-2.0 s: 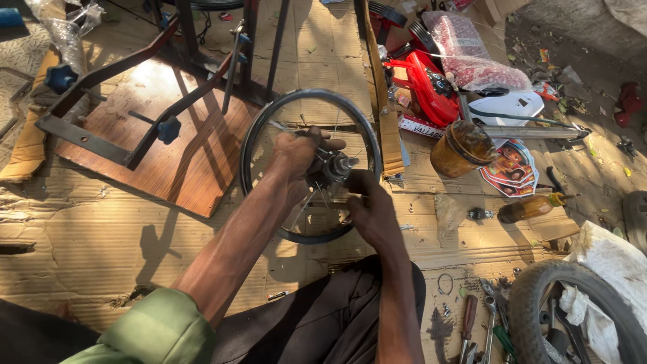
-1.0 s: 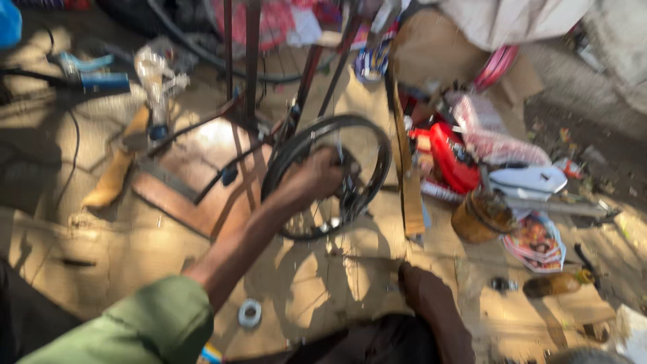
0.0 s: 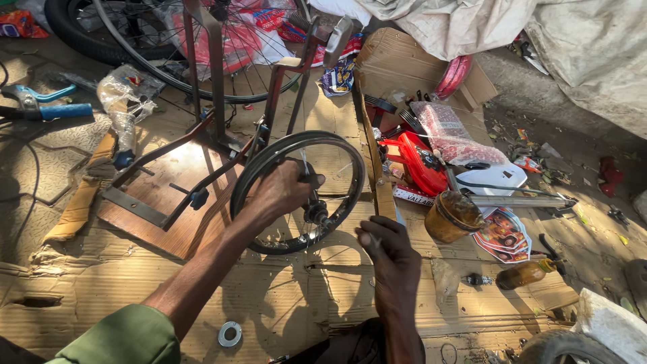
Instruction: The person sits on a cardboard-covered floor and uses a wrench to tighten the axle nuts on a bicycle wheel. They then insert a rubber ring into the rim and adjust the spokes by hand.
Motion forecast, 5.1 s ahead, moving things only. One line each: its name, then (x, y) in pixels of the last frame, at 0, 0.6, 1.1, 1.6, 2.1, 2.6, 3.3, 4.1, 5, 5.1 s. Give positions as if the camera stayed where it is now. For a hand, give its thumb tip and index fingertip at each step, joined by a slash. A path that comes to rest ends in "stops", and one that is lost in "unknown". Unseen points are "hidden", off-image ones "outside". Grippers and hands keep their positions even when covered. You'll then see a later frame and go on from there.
small black spoked bicycle wheel: (299, 192) (276, 192) (290, 199) (311, 185) (309, 202) (291, 208) (305, 202) (371, 159) (325, 266) (318, 266)
left hand: (321, 181)/(311, 191) (292, 164)/(292, 176) (301, 166)/(307, 178) (326, 167)/(325, 176) (326, 173)/(327, 185) (306, 167)/(310, 180) (322, 164)/(323, 178) (312, 196)/(359, 222) (310, 221)/(315, 228) (306, 223)/(312, 225)
right hand: (367, 239)/(367, 226) (329, 205)/(339, 192) (309, 218)/(320, 191) (302, 217)/(328, 203) (308, 223)/(320, 215) (304, 233)/(298, 228) (320, 234)/(313, 236) (387, 184)/(385, 176) (329, 272)/(319, 275) (329, 272)/(319, 274)

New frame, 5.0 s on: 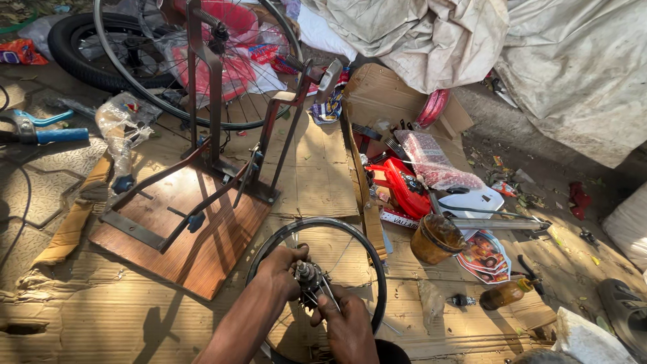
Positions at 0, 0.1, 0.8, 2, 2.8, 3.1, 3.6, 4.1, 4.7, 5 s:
small black spoked bicycle wheel: (316, 288) (310, 288) (273, 257) stops
left hand: (302, 244)/(306, 251) (299, 245)/(304, 248) (276, 211)/(278, 215) (282, 252)/(278, 250) (275, 253)/(277, 264) (258, 262)/(252, 262) (267, 268)/(268, 259) (279, 270)/(269, 285) (278, 277)/(279, 286) (278, 281)/(279, 289)
right hand: (320, 294)/(311, 297) (320, 294)/(310, 296) (277, 260)/(276, 263) (282, 268)/(283, 256) (301, 262)/(295, 256) (302, 262)/(295, 255) (309, 264)/(300, 251) (308, 260)/(300, 246) (313, 273)/(301, 251) (308, 258)/(312, 249)

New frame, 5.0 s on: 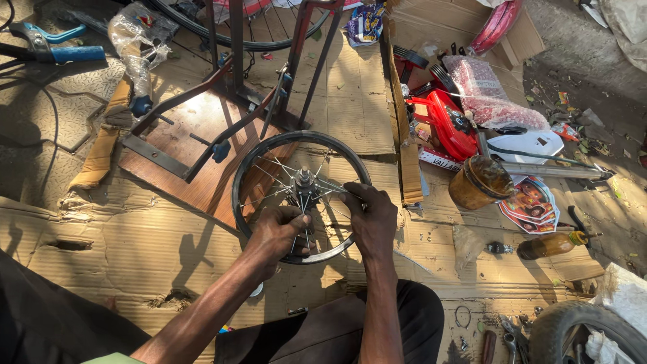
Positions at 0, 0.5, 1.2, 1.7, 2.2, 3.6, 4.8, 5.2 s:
left hand: (309, 217)/(310, 226) (312, 214)/(312, 217) (320, 208)/(317, 212) (324, 201)/(324, 211) (322, 201)/(322, 209) (330, 200)/(331, 208) (336, 199)/(332, 203) (336, 193)/(337, 201)
right hand: (342, 196)/(346, 187) (345, 193)/(372, 181) (357, 197)/(371, 174) (364, 190)/(363, 181) (365, 190)/(361, 178) (490, 245)/(501, 247) (460, 345)/(459, 336) (457, 353)/(463, 354)

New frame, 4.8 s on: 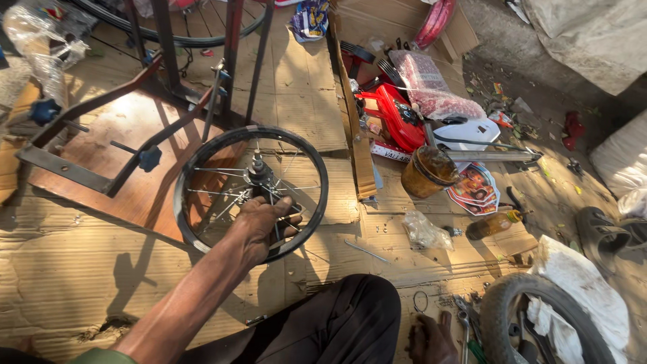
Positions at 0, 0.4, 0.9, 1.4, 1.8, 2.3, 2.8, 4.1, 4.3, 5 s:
left hand: (287, 198)/(284, 202) (287, 193)/(289, 200) (287, 195)/(289, 204) (286, 195)/(289, 202) (286, 196)/(289, 204) (283, 194)/(288, 202) (288, 192)/(291, 205) stops
right hand: (418, 327)/(418, 317) (415, 334)/(420, 334) (443, 341)/(443, 335) (428, 334)/(426, 332) (468, 336)/(455, 323) (432, 297)/(431, 294) (412, 233)/(412, 233) (329, 220)/(333, 214) (327, 222)/(330, 216) (326, 219)/(328, 215)

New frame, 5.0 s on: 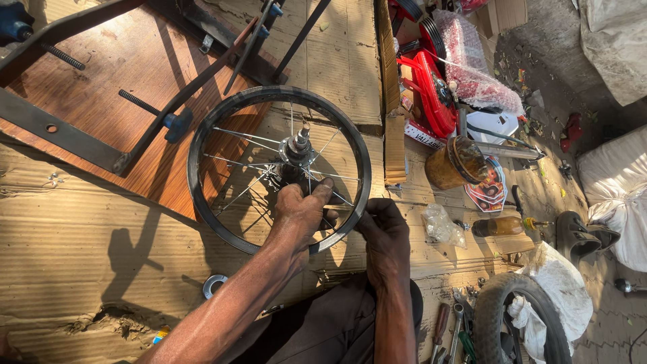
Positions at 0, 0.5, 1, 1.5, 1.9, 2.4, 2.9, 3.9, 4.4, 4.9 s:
left hand: (328, 185)/(328, 197) (324, 193)/(309, 191) (313, 188)/(320, 178) (344, 198)/(348, 183) (353, 189)/(352, 171) (356, 188)/(356, 173) (344, 196)/(350, 171) (292, 180)/(283, 174) (297, 171)/(288, 185) (329, 203)/(320, 214)
right hand: (358, 212)/(361, 208) (353, 211)/(352, 204) (356, 208)/(353, 202) (354, 207)/(349, 202) (356, 205)/(352, 202) (359, 209)/(358, 199) (359, 205)/(351, 201) (357, 205)/(354, 201) (357, 203)/(354, 198) (374, 183)/(368, 177)

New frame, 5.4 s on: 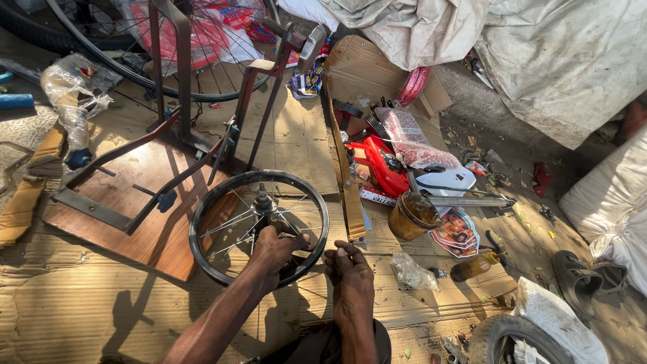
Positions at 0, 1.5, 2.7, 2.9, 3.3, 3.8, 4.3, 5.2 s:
left hand: (308, 236)/(306, 237) (302, 233)/(301, 239) (310, 236)/(313, 226) (310, 236)/(310, 229) (309, 235)/(311, 222) (307, 228)/(298, 238) (311, 233)/(309, 240) (250, 213)/(242, 203)
right hand: (341, 253)/(337, 247) (317, 253)/(319, 247) (315, 247)/(312, 242) stops

